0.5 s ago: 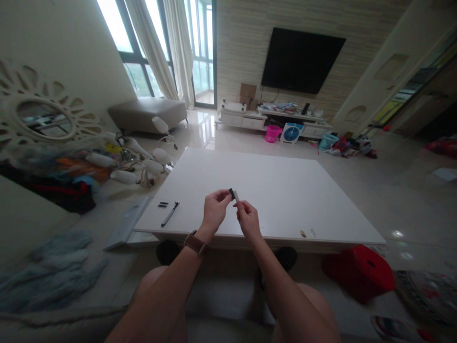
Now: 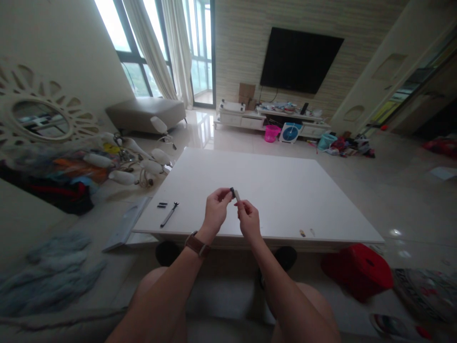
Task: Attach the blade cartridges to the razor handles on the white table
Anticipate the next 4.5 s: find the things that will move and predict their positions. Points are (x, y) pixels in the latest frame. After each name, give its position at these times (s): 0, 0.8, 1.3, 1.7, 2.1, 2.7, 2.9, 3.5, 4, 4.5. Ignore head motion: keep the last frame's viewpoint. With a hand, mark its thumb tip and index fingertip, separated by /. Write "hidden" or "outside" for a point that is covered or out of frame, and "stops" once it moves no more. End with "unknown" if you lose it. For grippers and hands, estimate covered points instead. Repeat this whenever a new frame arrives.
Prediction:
toothbrush with dark bristles: (239, 201) (250, 209) (250, 217) (249, 208) (245, 199) (242, 201) (246, 200) (244, 202) (250, 201) (253, 201)
black razor blade cartridge: (232, 191) (244, 205) (250, 220) (244, 204) (235, 193) (236, 198) (236, 198) (239, 200) stops
left hand: (235, 193)/(234, 191) (244, 205)/(243, 205) (249, 218)/(251, 219) (244, 204)/(241, 203) (237, 193)/(234, 192) (237, 198)/(236, 197) (237, 197)/(236, 197) (241, 200)/(239, 200) stops
right hand: (239, 201)/(234, 206) (249, 209)/(246, 211) (250, 211)/(243, 213) (247, 207)/(244, 212) (246, 198)/(240, 206) (246, 198)/(243, 205) (246, 198)/(243, 205) (238, 202)/(236, 206) (240, 202)/(239, 200) (240, 202)/(241, 203)

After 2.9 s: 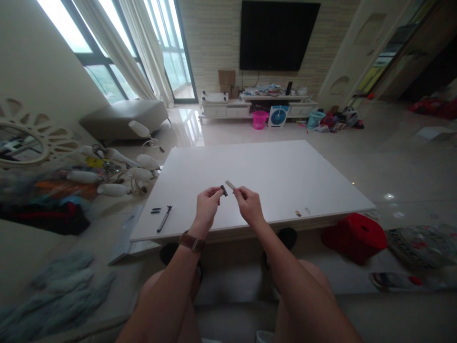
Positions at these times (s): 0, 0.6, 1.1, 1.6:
right hand: (235, 189)/(233, 196) (227, 194)/(226, 198) stops

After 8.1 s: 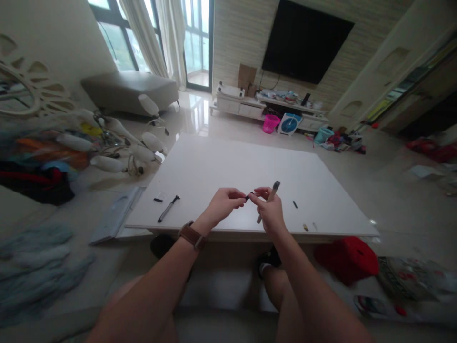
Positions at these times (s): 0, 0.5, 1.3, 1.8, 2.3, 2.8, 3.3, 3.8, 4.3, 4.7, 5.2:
toothbrush with dark bristles: (269, 200) (264, 194) (260, 191) (254, 193) (258, 192) (259, 190) (254, 194) (251, 195) (254, 195) (259, 191) (267, 192)
razor blade cartridge with green strip: (248, 196) (249, 193) (242, 191) (243, 191) (242, 191) (242, 189) (241, 187) (240, 188) (244, 192) (244, 192) (248, 195)
left hand: (248, 200)/(248, 200) (251, 192)/(249, 196) (243, 190)/(243, 193) (244, 190)/(243, 192) (243, 189)/(243, 192) (244, 188)/(243, 190) (242, 187)/(240, 188) (243, 187)/(241, 189) (245, 191)/(244, 193) (246, 192)/(245, 195) (250, 194)/(249, 197)
right hand: (251, 194)/(255, 192) (257, 192)/(255, 196) (257, 191)/(256, 201) (255, 191)/(254, 201) (258, 191)/(255, 200) (257, 193)/(255, 201) (253, 195)/(252, 202) (255, 193)/(254, 201) (257, 192)/(254, 199) (260, 190)/(256, 196) (260, 192)/(258, 190)

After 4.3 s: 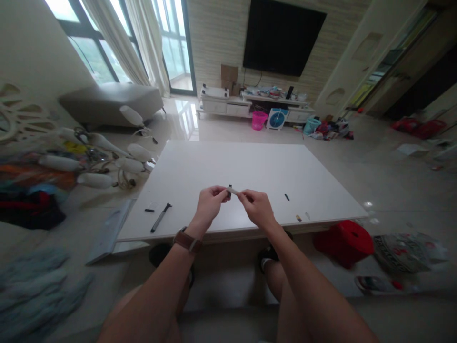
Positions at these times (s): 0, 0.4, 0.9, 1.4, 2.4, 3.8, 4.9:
toothbrush with dark bristles: (239, 193) (244, 188) (251, 189) (251, 198) (237, 195) (248, 187) (236, 199)
left hand: (230, 190)/(230, 192) (231, 191)/(231, 194) (235, 192)/(234, 196) (238, 195)/(238, 194) (231, 189)/(230, 191) (232, 190)/(232, 193) (227, 188)/(227, 190)
right hand: (241, 190)/(240, 197) (244, 188)/(242, 194) (244, 190)/(243, 187) (239, 188)/(243, 195) (242, 189)/(240, 200) (247, 187)/(243, 194) (237, 198)/(235, 205)

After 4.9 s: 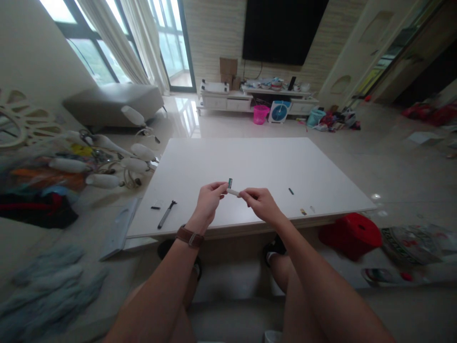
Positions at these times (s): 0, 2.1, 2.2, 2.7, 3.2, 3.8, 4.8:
toothbrush with dark bristles: (239, 194) (287, 236) (278, 223) (276, 214) (270, 213) (265, 214) (258, 213)
razor blade cartridge with green strip: (230, 184) (243, 186) (240, 185) (236, 183) stops
left hand: (231, 184)/(230, 186) (243, 187)/(244, 188) (240, 184)/(242, 187) (236, 182)/(237, 184) stops
right hand: (240, 193)/(239, 201) (273, 312)/(285, 278) (267, 265)/(285, 246) (240, 230)/(273, 229) (237, 226)/(269, 227) (232, 229)/(262, 229) (231, 223)/(256, 227)

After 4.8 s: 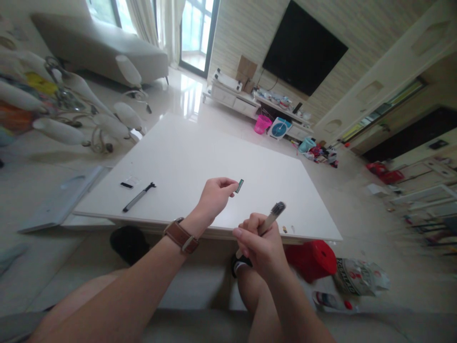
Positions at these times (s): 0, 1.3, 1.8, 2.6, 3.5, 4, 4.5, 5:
toothbrush with dark bristles: (265, 227) (262, 224) (262, 224) (251, 195) (252, 198) (261, 190) (251, 196) (259, 193)
right hand: (233, 231)/(256, 242) (232, 227)/(251, 242) (233, 227)/(251, 242) (252, 195)/(245, 201) (253, 193)/(245, 198) (258, 190)/(251, 195) (251, 194)/(246, 199) (258, 190)/(250, 197)

